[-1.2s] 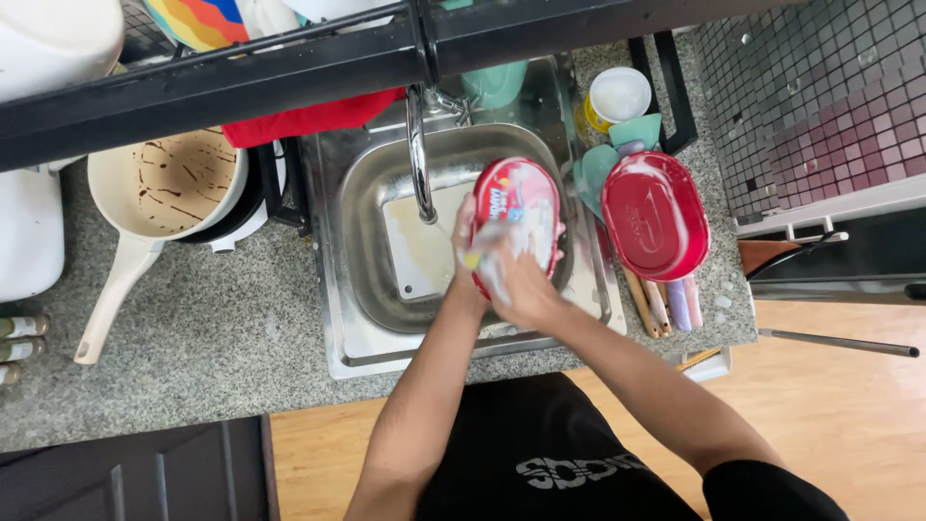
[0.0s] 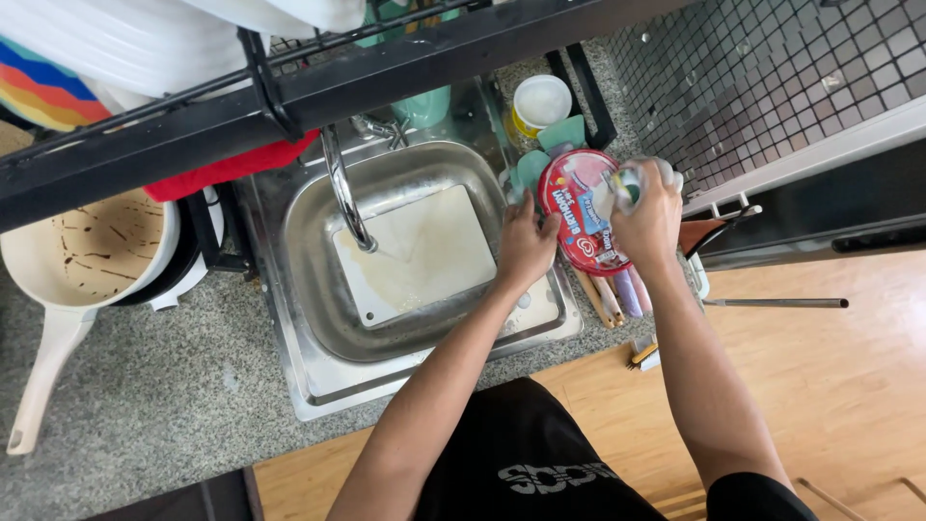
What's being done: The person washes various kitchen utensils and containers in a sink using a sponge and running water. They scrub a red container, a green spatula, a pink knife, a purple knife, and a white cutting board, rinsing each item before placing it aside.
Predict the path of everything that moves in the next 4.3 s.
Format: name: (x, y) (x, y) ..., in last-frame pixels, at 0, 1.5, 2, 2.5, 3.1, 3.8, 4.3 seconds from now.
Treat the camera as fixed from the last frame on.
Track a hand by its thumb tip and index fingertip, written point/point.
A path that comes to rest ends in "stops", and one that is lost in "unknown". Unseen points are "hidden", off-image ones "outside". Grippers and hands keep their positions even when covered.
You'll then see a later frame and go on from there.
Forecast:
green and yellow sponge: (624, 187) (568, 214) stops
white cutting board: (415, 253) (395, 270) (390, 256) (389, 271) (382, 277) (407, 238) (416, 264)
left hand: (558, 217)/(526, 189) (351, 298)/(329, 297) (297, 262)/(314, 264) (331, 278)/(350, 277) (301, 295)/(327, 287) (336, 255)/(358, 256) (362, 238)/(384, 234)
right hand: (623, 194)/(627, 169) (383, 335)/(357, 294) (398, 264)/(369, 256) (363, 247)/(358, 225) (365, 244)/(359, 226) (390, 215)/(377, 176) (444, 343)/(401, 332)

